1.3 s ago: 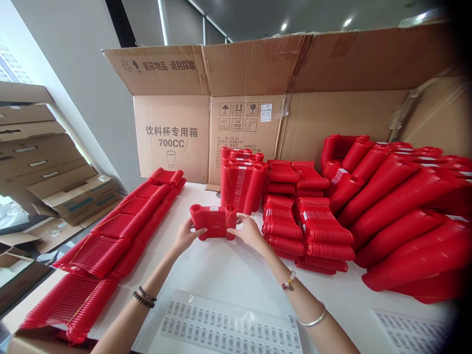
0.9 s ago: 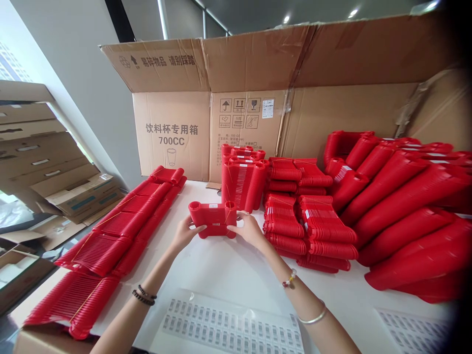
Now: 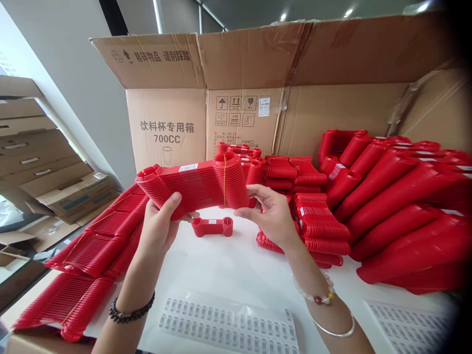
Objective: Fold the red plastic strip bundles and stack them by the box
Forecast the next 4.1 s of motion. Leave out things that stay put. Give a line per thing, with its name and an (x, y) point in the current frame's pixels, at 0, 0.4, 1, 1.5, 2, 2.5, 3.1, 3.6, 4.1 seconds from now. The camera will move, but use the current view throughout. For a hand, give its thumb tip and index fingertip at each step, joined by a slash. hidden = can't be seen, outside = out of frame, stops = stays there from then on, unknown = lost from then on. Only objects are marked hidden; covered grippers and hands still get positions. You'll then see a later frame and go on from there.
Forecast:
medium red strip bundle with rubber band: (193, 186) (206, 193) (213, 204) (208, 204) (208, 212) stops
left hand: (180, 191)/(181, 184) (188, 192)/(193, 195) (199, 200)/(202, 206) (200, 216)/(200, 199) (200, 222)/(195, 216) (200, 222)/(196, 214) stops
right hand: (231, 208)/(235, 193) (241, 212)/(243, 177) (242, 226)/(233, 176) (241, 205)/(228, 187) (239, 211)/(228, 198) (240, 214)/(227, 201) (240, 215)/(228, 202) stops

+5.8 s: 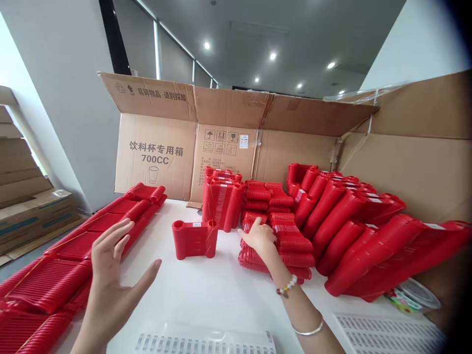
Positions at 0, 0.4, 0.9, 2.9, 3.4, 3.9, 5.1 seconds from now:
thick red strip bundle with rubber band: (254, 223) (253, 223) (255, 224) (262, 285) (243, 291) (236, 313) (208, 311)
left hand: (159, 257)/(130, 225) (161, 281)/(143, 249) (162, 287)/(161, 257) (247, 347)/(207, 273) outside/(194, 277) outside/(167, 287) outside/(136, 280)
right hand: (241, 229)/(261, 219) (241, 242)/(260, 219) (244, 237)/(263, 219) unknown

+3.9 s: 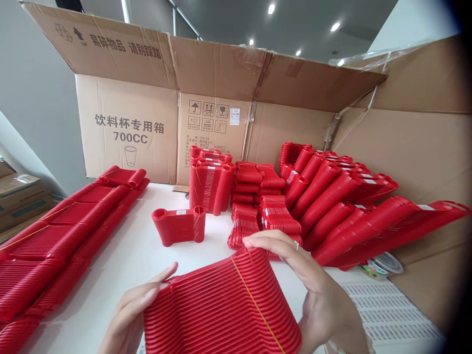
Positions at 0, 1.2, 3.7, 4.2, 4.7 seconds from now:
thick red strip bundle with rubber band: (221, 313) (181, 329) (181, 205) stops
left hand: outside/(142, 290) outside/(86, 300) unknown
right hand: outside/(252, 242) outside/(235, 248) (198, 181)/(203, 200) (200, 182)/(203, 202) unknown

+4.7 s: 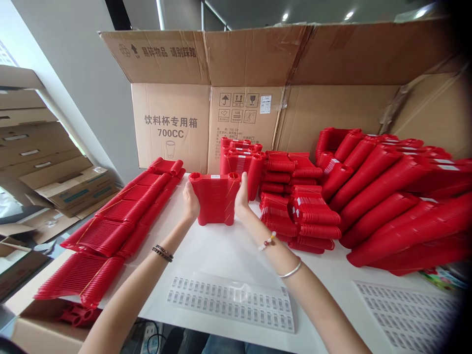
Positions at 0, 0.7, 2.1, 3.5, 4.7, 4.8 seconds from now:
medium red strip bundle with rubber band: (215, 208) (214, 210) (241, 196) stops
thin red strip bundle with label: (215, 220) (214, 221) (241, 206) stops
thick red strip bundle with rubber band: (215, 190) (214, 190) (243, 176) stops
left hand: (185, 179)/(200, 180) (196, 195)/(201, 196) (227, 181)/(229, 180) (229, 197)/(224, 181) (229, 206)/(223, 186) (229, 206)/(223, 186)

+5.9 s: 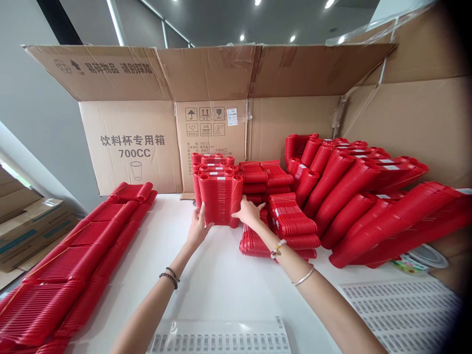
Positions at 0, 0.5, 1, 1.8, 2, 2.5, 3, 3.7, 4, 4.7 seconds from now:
small red strip bundle with barcode: hidden (281, 200) (281, 200) (288, 200) (261, 226) (208, 283) stops
left hand: (211, 221)/(203, 202) (211, 221)/(199, 200) (204, 219)/(191, 202) (197, 226)/(192, 212) (194, 241)/(191, 221) (186, 293)/(191, 276) (184, 296)/(191, 272) (184, 289)/(189, 272) (184, 290)/(191, 269) (173, 297)/(176, 276)
right hand: (234, 213)/(240, 201) (233, 211)/(242, 193) (265, 214)/(279, 194) (281, 207)/(296, 196) (253, 224)/(256, 202) (204, 288)/(199, 275) (228, 289)/(217, 268) (227, 288)/(223, 270) (229, 290)/(223, 263) (254, 248)/(267, 236)

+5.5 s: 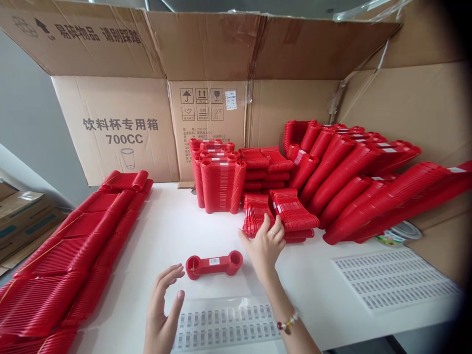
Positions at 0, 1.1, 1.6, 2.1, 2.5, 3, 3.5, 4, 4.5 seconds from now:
loose red strip bundle with barcodes: (257, 226) (259, 224) (258, 220) (260, 217) (263, 225) (262, 263) (284, 265) (263, 276) (252, 285)
left hand: (180, 288)/(182, 272) (171, 286)/(175, 273) (171, 287)/(176, 275) (176, 288)/(180, 278) (184, 294)/(191, 282) (224, 301)/(229, 293) (272, 281)/(256, 259) (265, 264)/(258, 253) (254, 273)/(244, 270)
right hand: (243, 228)/(267, 215) (253, 227)/(269, 218) (253, 223)/(268, 213) (257, 218)/(266, 211) (276, 232)/(269, 224) (280, 261)/(274, 255) (305, 268)/(296, 263) (282, 305)/(278, 278) (253, 271)/(250, 267)

